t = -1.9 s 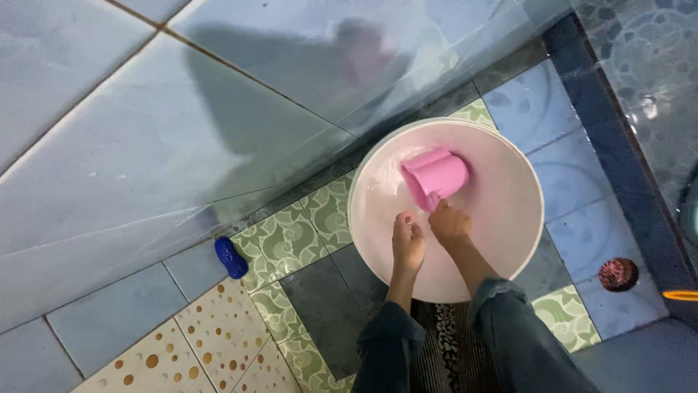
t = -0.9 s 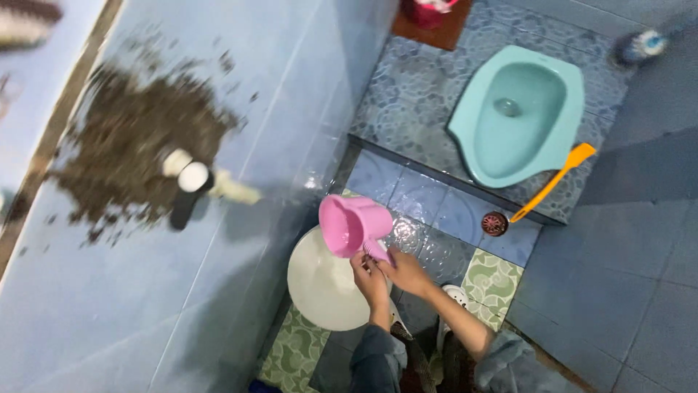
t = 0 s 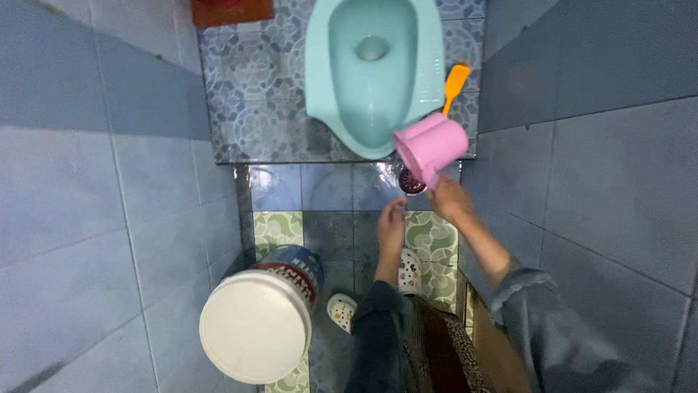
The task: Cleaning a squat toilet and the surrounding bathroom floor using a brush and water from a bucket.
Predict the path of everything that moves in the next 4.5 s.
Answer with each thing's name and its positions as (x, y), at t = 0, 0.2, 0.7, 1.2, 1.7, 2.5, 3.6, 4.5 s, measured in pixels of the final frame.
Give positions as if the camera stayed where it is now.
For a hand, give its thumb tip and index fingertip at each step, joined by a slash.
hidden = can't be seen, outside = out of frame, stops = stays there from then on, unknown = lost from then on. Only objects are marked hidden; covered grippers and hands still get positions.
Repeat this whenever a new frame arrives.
pink plastic water dipper: (432, 146) (466, 137) (411, 135) (217, 200) (172, 388) (276, 343) (254, 339) hidden
orange long-handled scrub brush: (450, 96) (450, 96) (450, 96) (450, 96) (450, 96) (450, 96) (450, 96) (441, 134)
left hand: (398, 207)/(402, 201) (433, 208)/(438, 205) (408, 213)/(415, 211) (308, 262)/(310, 251) (256, 355)/(254, 347) (288, 385)/(283, 378) (330, 304)/(328, 297) (419, 192)/(417, 188)
right hand: (428, 191)/(438, 186) (465, 189)/(471, 183) (426, 180)/(427, 171) (295, 235)/(298, 216) (266, 362)/(268, 341) (310, 332)/(315, 318) (325, 279)/(327, 273) (423, 175)/(429, 171)

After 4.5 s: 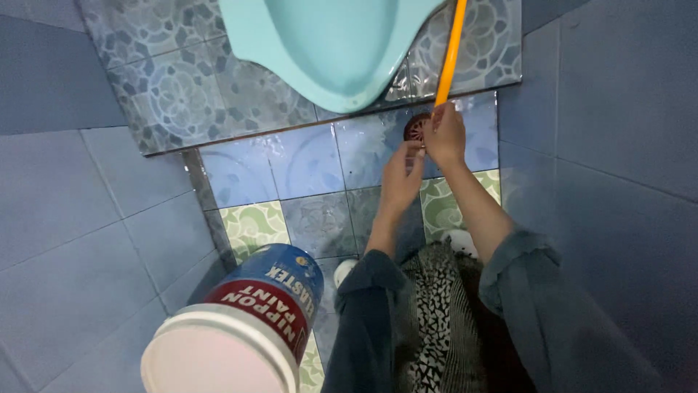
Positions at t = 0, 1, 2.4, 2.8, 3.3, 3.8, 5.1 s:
orange long-handled scrub brush: (452, 52) outside outside outside outside (320, 3) (266, 16)
left hand: (420, 148)/(418, 142) (442, 76)/(440, 84) (441, 69)/(443, 68) (494, 92)/(497, 86) (333, 84)/(343, 75) (340, 64)/(356, 67) (315, 66)/(324, 67)
right hand: (427, 118)/(436, 110) (447, 22)/(447, 31) outside (495, 30)/(502, 22) (309, 47)/(327, 32) (326, 66)/(331, 59) (295, 34)/(288, 18)

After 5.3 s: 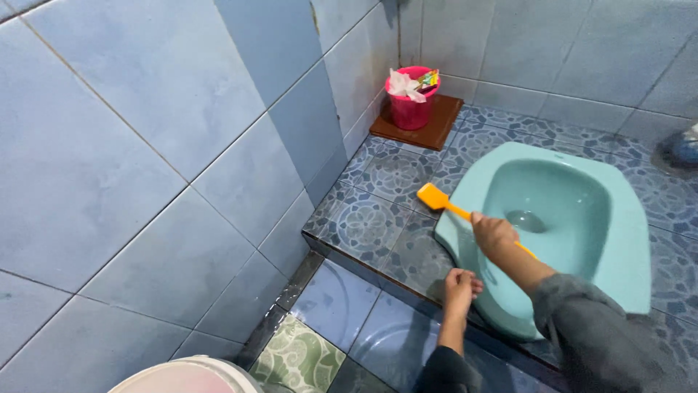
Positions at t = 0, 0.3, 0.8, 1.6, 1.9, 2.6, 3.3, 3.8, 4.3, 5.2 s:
orange long-handled scrub brush: (462, 214) (452, 229) (453, 221) (448, 195) (435, 215) (338, 247) (347, 223) (346, 213) (346, 219) (362, 172)
left hand: (467, 272)/(473, 277) (465, 266)/(471, 271) (458, 260)/(464, 262) (458, 258)/(465, 261) (450, 254)/(454, 254) (381, 263)/(380, 262) (364, 253)/(356, 251) (353, 254)/(358, 250) (353, 249)/(356, 245) (349, 263)/(351, 259)
right hand: (480, 228)/(483, 222) (488, 247)/(487, 238) (488, 239)/(490, 231) (463, 218)/(466, 214) (461, 236)/(464, 229) (351, 261)/(356, 257) (351, 239)/(356, 233) (357, 245)/(367, 227) (356, 245)/(364, 235) (368, 197)/(372, 187)

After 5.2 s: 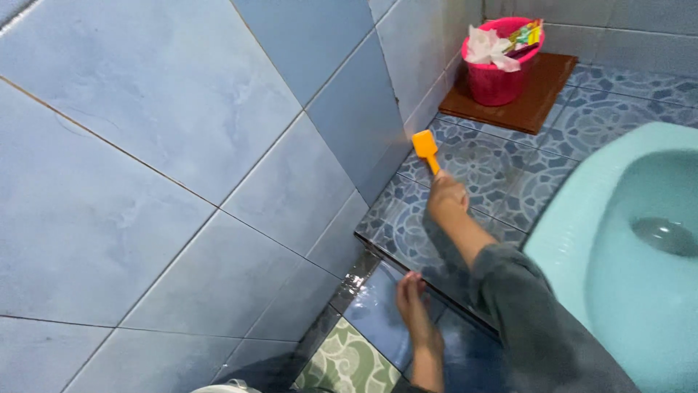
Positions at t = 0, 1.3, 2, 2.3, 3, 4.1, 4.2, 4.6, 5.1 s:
orange long-handled scrub brush: (434, 165) (421, 233) (513, 288) (507, 301) (520, 318) (514, 279) (514, 299) (510, 274) (514, 322)
left hand: (411, 276)/(413, 271) (405, 294)/(406, 289) (435, 295)/(438, 289) (432, 283)/(436, 279) (498, 334)/(501, 332) (492, 335)/(496, 332) (488, 333)/(490, 330) (500, 338)/(503, 336) (487, 329)/(492, 327)
right hand: (439, 194)/(444, 182) (441, 259)/(438, 244) (543, 327)/(549, 318) (527, 342)/(536, 332) (545, 360)/(555, 351) (526, 312)/(532, 306) (535, 339)/(542, 331) (527, 314)/(537, 307) (548, 375)/(552, 363)

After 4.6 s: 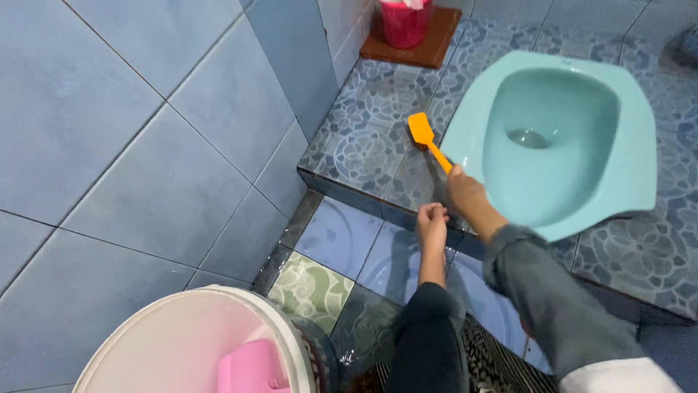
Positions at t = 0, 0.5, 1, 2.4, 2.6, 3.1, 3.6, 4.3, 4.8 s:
orange long-handled scrub brush: (440, 157) (446, 194) (455, 200) (390, 162) (398, 165) (372, 158) (439, 200) (476, 235) (484, 222)
left hand: (438, 206)/(440, 206) (428, 207)/(431, 206) (425, 198)/(426, 197) (405, 198)/(407, 198) (382, 195)/(385, 195) (352, 185)/(356, 186) (388, 201)/(393, 202) (431, 218)/(437, 219) (419, 219)/(424, 217)
right hand: (455, 184)/(461, 178) (473, 225)/(475, 215) (493, 222)/(493, 215) (422, 170)/(415, 155) (430, 176)/(418, 161) (393, 162)/(389, 151) (469, 213)/(465, 198) (511, 255)/(506, 234) (513, 249)/(514, 242)

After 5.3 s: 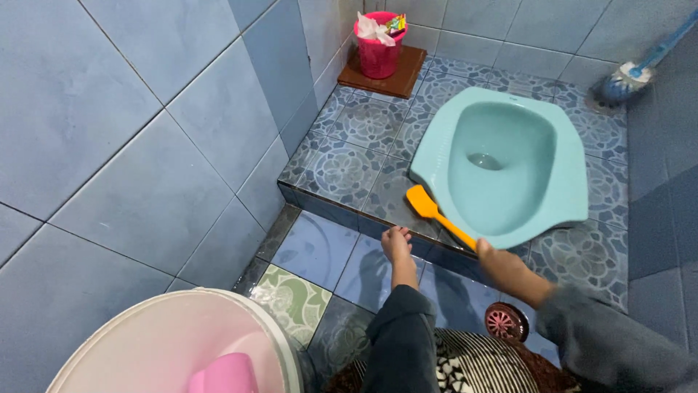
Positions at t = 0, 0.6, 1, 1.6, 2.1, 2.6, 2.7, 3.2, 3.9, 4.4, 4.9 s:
orange long-handled scrub brush: (455, 230) (445, 223) (422, 208) (412, 190) (398, 152) (450, 108) (434, 121) (477, 104) (521, 102) (569, 150) (568, 231)
left hand: (395, 227)/(399, 226) (384, 206)/(384, 203) (405, 212)/(404, 214) (405, 222)/(402, 222) (399, 215)/(403, 214) (405, 200)/(410, 200) (407, 193)/(410, 193) (420, 158)/(420, 158) (428, 143)/(432, 145) (491, 172)/(479, 164) (516, 200)/(505, 191)
right hand: (483, 254)/(486, 252) (479, 244)/(473, 228) (448, 237)/(448, 224) (435, 214)/(435, 205) (414, 171)/(413, 161) (458, 134)/(462, 126) (446, 140)/(450, 136) (476, 119)/(484, 123) (528, 119)/(532, 120) (574, 168)/(585, 174) (571, 263)/(587, 268)

